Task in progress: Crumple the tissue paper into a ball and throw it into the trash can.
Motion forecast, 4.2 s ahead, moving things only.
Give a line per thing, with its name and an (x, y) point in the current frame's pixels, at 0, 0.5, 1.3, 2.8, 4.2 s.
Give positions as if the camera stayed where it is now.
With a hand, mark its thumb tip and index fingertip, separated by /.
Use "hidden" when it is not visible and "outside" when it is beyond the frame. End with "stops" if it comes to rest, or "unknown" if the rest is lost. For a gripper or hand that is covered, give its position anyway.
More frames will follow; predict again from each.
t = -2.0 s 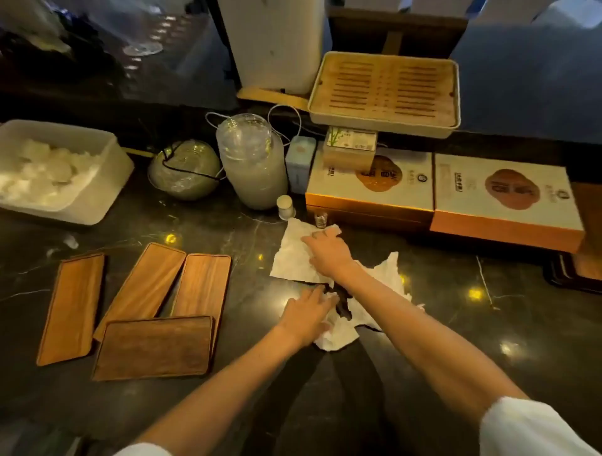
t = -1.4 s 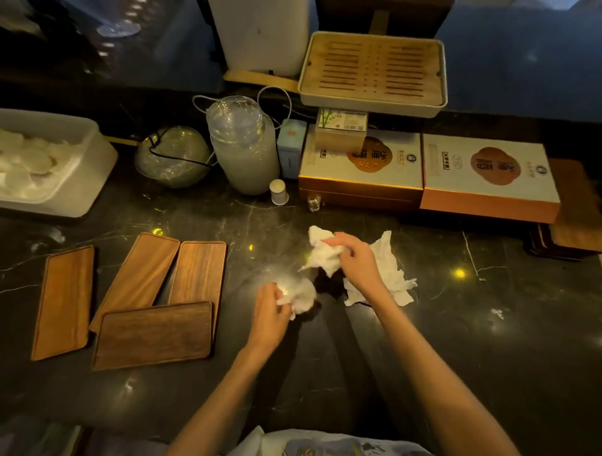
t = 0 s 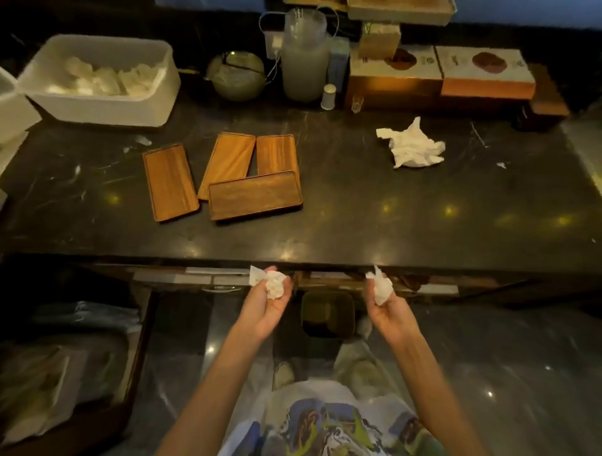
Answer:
white tissue paper: (381, 286) (390, 339) (406, 393) (332, 319) (332, 319)
white tissue paper: (270, 282) (263, 338) (329, 364) (318, 319) (337, 433)
left hand: (279, 279)/(279, 269) (265, 320)/(270, 316) (322, 357)/(332, 350) (317, 325)/(315, 306) (339, 280)/(336, 260)
right hand: (380, 280)/(373, 271) (391, 329)/(381, 312) (398, 407)/(408, 381) (337, 326)/(339, 307) (441, 292)/(440, 261)

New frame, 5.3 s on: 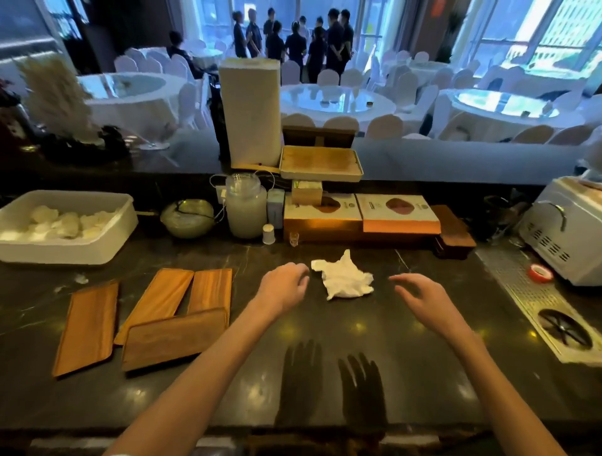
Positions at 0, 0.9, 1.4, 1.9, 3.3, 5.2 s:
white tissue paper: (343, 275) (342, 266) (384, 268) (355, 314) outside outside
white tissue paper: hidden (345, 283) (347, 295) (307, 331) outside outside
left hand: (308, 275)/(309, 267) (360, 295)/(352, 283) (345, 308)/(341, 304) (298, 339)/(309, 337) outside outside
right hand: (396, 291)/(389, 278) (344, 274)/(340, 271) (394, 275)/(388, 272) (371, 313)/(360, 310) outside outside

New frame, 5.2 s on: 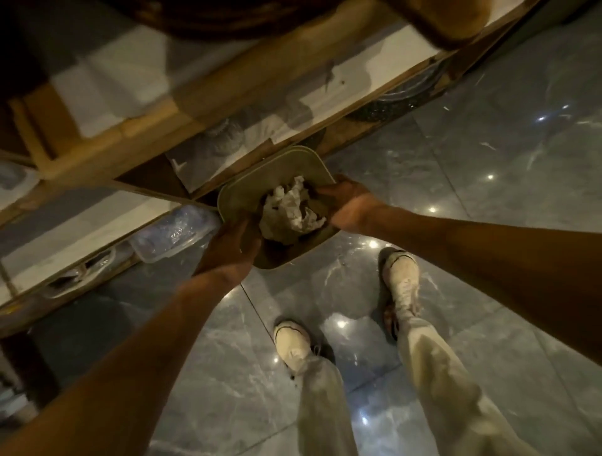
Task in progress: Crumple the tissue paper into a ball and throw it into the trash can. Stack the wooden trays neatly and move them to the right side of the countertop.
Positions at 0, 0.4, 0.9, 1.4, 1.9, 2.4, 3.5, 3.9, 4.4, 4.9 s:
left hand: (259, 238)/(248, 216) (291, 267)/(277, 276) unknown
right hand: (324, 213)/(317, 189) (431, 199)/(381, 188) unknown

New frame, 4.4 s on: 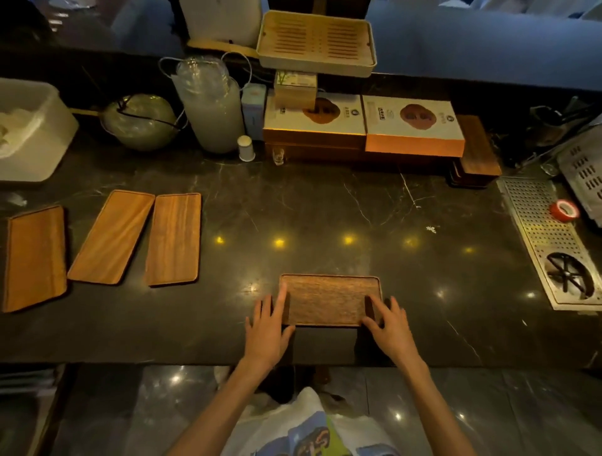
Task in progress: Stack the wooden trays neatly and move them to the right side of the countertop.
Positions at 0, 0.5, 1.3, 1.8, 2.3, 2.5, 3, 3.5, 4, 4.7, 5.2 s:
dark wooden tray: (330, 301) (314, 297) (314, 297) hidden hidden hidden hidden hidden hidden hidden hidden
wooden tray: (174, 239) (172, 238) (245, 249) (326, 294) (331, 303) (331, 300) (332, 301) (331, 301) (336, 297) stops
wooden tray with diagonal grain: (112, 237) (112, 237) (112, 237) (112, 237) (112, 237) (112, 237) (112, 237) (112, 237) (112, 237) (102, 238) (137, 244)
left hand: (295, 324)/(281, 282) (147, 266)/(145, 264) (210, 275)/(206, 264) (274, 280)/(276, 271) (281, 296)/(284, 294) (283, 296)/(284, 292) (291, 295)/(287, 290) (285, 295)/(282, 287) (162, 290)/(165, 288) (72, 283)/(77, 278) (102, 277)/(99, 288)
right hand: (364, 318)/(372, 294) (211, 253)/(216, 244) (248, 278)/(251, 269) (380, 301)/(384, 291) (384, 311)/(383, 292) (382, 308)/(378, 290) (386, 313)/(381, 292) (383, 311)/(380, 294) (294, 275)/(282, 264) (118, 212)/(127, 202) (165, 261)/(160, 254)

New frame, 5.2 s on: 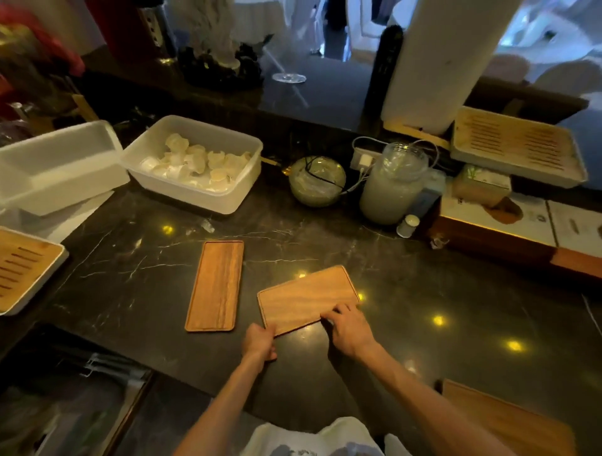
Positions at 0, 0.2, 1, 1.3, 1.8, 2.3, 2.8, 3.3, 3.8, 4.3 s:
wooden tray with diagonal grain: (308, 300) (339, 329) (486, 422) (489, 426) (493, 431) (490, 430) (487, 429) (509, 428) stops
wooden tray: (215, 286) (215, 286) (215, 286) (215, 286) (215, 286) (215, 286) (215, 286) (215, 286) (218, 285) (272, 310)
left hand: (273, 324)/(270, 335) (300, 341)/(299, 354) (443, 415)/(443, 410) (455, 418)/(450, 413) (468, 423)/(468, 432) (466, 416)/(466, 412) (461, 415)/(463, 407) (342, 356)/(341, 351) (184, 315)/(180, 311) (222, 332)/(230, 312)
right hand: (332, 328)/(323, 316) (387, 343)/(380, 343) outside/(581, 452) outside outside outside/(595, 453) outside/(586, 452) (452, 400)/(446, 380) (228, 320)/(224, 315) (282, 317)/(283, 310)

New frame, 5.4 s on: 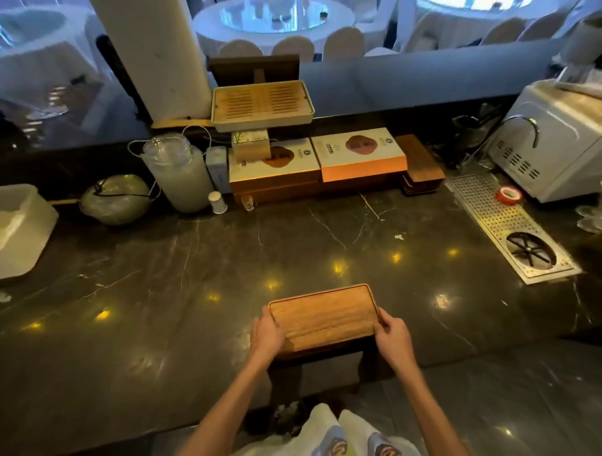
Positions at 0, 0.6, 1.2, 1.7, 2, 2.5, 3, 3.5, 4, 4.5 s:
dark wooden tray: hidden hidden hidden (314, 298) (317, 291) (316, 304) (316, 302) (317, 301) (307, 307) (308, 309)
wooden tray: hidden hidden hidden (314, 303) (318, 296) (316, 308) (317, 307) (317, 305) (307, 313) (308, 314)
wooden tray: (325, 319) (323, 321) (321, 320) (316, 319) (320, 316) (318, 323) (318, 321) (319, 322) (309, 327) (310, 327)
left hand: (279, 321)/(277, 309) (284, 327)/(274, 315) (284, 328)/(269, 317) (273, 331)/(260, 308) (278, 320)/(271, 294) (297, 326)/(294, 303) (298, 328)/(293, 306) (287, 327)/(275, 304) (286, 333)/(277, 310) (283, 334)/(280, 311)
right hand: (374, 320)/(375, 305) (370, 327)/(367, 309) (355, 314)/(367, 306) (355, 319)/(361, 293) (354, 314)/(361, 288) (335, 327)/(339, 298) (328, 323)/(328, 298) (349, 321)/(353, 296) (339, 330)/(346, 302) (337, 332)/(336, 306)

